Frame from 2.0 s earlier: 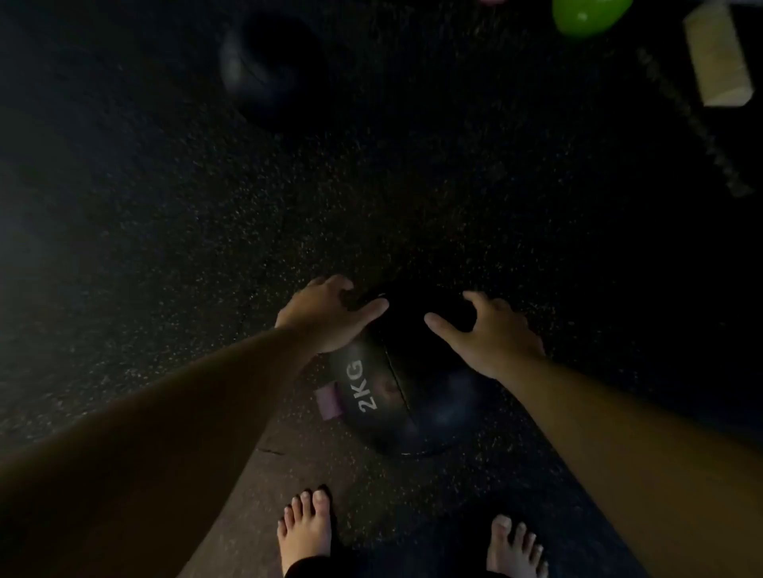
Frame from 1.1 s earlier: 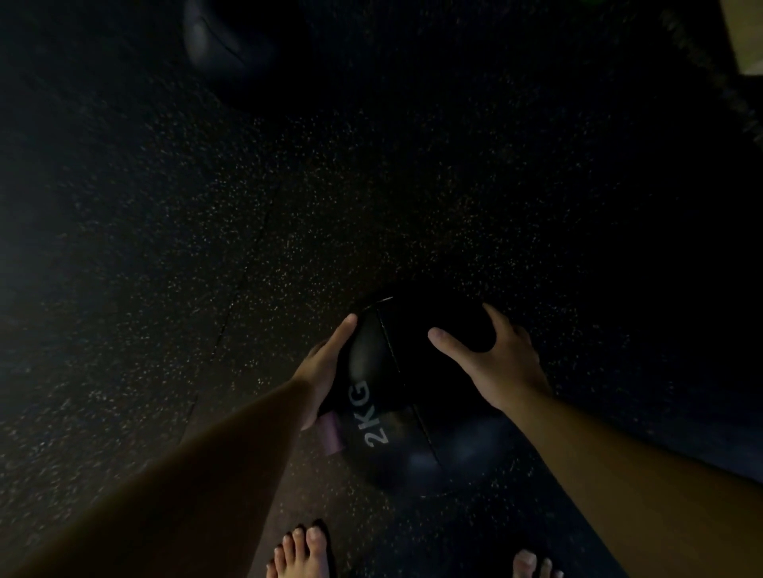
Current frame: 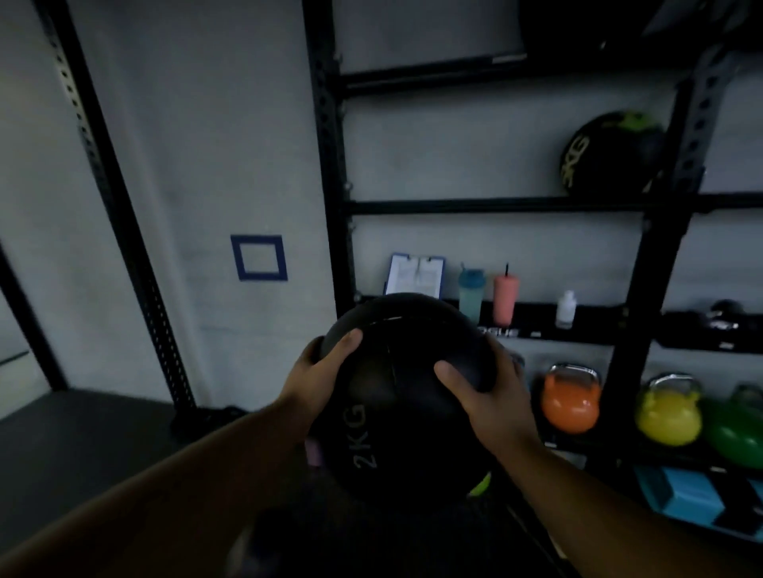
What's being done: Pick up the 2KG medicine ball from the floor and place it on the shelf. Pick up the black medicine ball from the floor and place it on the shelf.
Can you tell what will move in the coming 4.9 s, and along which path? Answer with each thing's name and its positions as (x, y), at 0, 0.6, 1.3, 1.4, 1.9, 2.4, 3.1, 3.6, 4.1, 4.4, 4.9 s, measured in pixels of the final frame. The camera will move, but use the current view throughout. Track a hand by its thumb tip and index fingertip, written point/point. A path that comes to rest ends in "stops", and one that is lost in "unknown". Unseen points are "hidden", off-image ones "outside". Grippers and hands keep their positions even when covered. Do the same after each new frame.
2KG black medicine ball with purple tab: (405, 399) (396, 165) (384, 154) (387, 152) (392, 164) (389, 171) (386, 165) (376, 153) stops
left hand: (360, 332)/(353, 343) (338, 79)/(332, 120) (347, 108)/(343, 124) (354, 110)/(348, 125) (372, 120)/(360, 122) (385, 152)/(379, 123) (358, 169)/(344, 158) (235, 207)/(214, 212) (137, 332)/(126, 336) (155, 385)/(143, 386) (197, 460)/(187, 464)
right hand: (443, 367)/(477, 331) (427, 92)/(481, 74) (392, 110)/(427, 94) (395, 114)/(426, 99) (401, 119)/(419, 119) (397, 120)/(401, 129) (372, 164)/(380, 153) (322, 222)/(333, 219) (218, 330)/(238, 328) (208, 378)/(228, 374) (237, 461)/(256, 454)

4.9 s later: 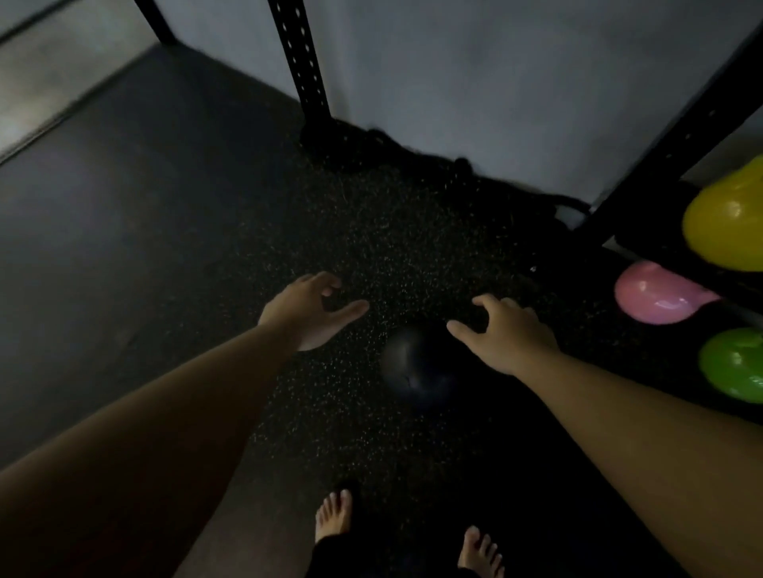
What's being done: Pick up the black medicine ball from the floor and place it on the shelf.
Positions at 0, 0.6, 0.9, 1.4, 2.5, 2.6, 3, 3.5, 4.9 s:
plain black medicine ball with seams: (424, 365) (419, 361) (424, 359) (444, 317) hidden hidden hidden hidden hidden
left hand: (372, 306)/(348, 287) (412, 341)/(394, 333) (410, 332)/(398, 333) (432, 284)/(416, 288) unknown
right hand: (445, 322)/(471, 303) (417, 350)/(450, 326) (418, 349)/(454, 324) (446, 302)/(482, 277) unknown

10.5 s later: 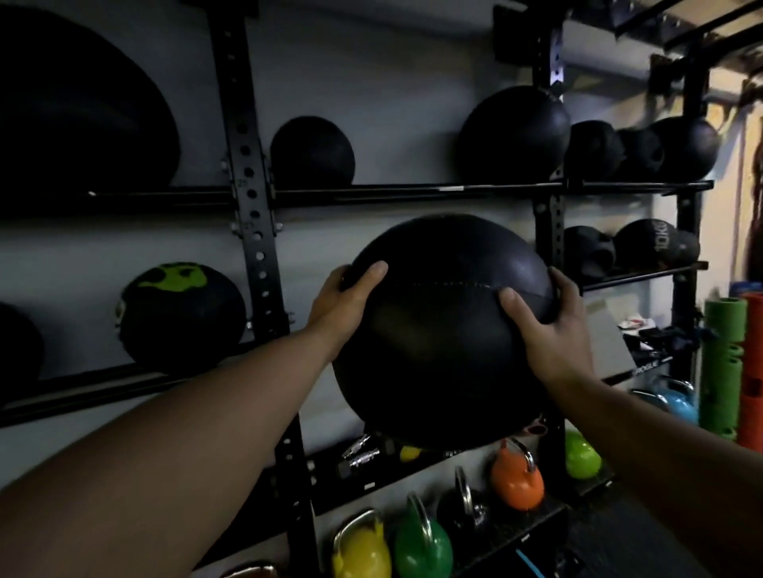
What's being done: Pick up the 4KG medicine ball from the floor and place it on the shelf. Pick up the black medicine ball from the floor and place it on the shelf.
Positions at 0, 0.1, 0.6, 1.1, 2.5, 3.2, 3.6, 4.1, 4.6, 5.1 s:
4KG black medicine ball with orange tab: (444, 333) (434, 313) (379, 276) (366, 276) (351, 280) stops
left hand: (387, 260)/(369, 267) (370, 242)/(350, 249) (340, 220)/(325, 226) (345, 230)/(323, 224) (348, 272)/(334, 249) (474, 315)/(461, 288) outside/(687, 494) unknown
right hand: (508, 293)/(545, 265) (493, 272)/(529, 244) (421, 245)/(451, 234) (383, 221)/(388, 221) (420, 258)/(429, 248) (607, 302)/(635, 296) outside unknown

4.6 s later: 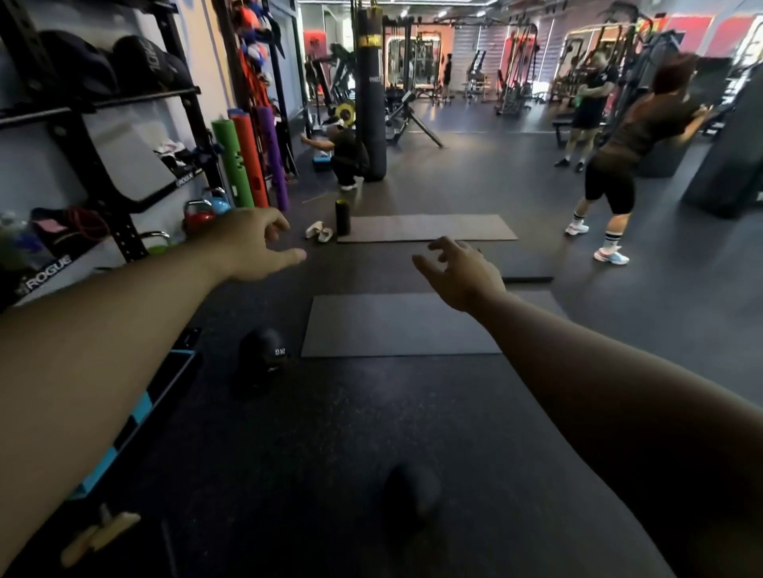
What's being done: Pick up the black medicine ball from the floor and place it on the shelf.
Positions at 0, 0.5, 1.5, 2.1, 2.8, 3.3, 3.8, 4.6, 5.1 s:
small black rubber medicine ball: (411, 495) (411, 495) (411, 495) (412, 485) (305, 343) (174, 165) (28, 72) outside outside
left hand: (308, 256)/(287, 232) (411, 318)/(390, 304) (406, 470)/(388, 468) (403, 466)/(386, 476) (290, 328)/(270, 337) (149, 131)/(122, 143) outside outside outside
right hand: (414, 254)/(429, 247) (454, 327)/(460, 319) (416, 466)/(423, 453) (410, 471)/(419, 457) (305, 326)/(314, 310) (167, 133)/(178, 124) (14, 42)/(19, 28) outside outside

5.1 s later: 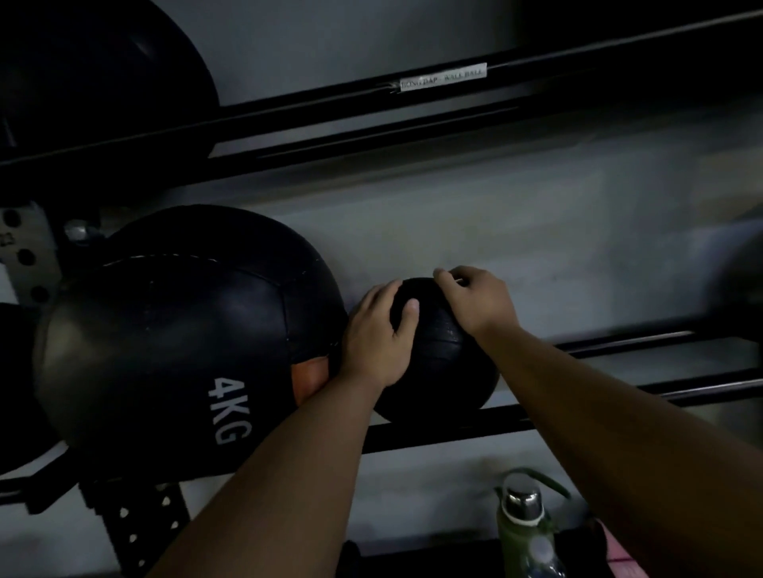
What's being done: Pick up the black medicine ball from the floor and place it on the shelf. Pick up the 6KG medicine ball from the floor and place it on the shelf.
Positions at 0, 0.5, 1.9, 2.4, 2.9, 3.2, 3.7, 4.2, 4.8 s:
small black rubber medicine ball: (427, 352) (411, 363) hidden hidden hidden hidden hidden hidden (511, 484)
left hand: (410, 301)/(398, 285) (409, 404)/(402, 343) unknown
right hand: (437, 269)/(437, 283) (477, 365)/(488, 335) unknown

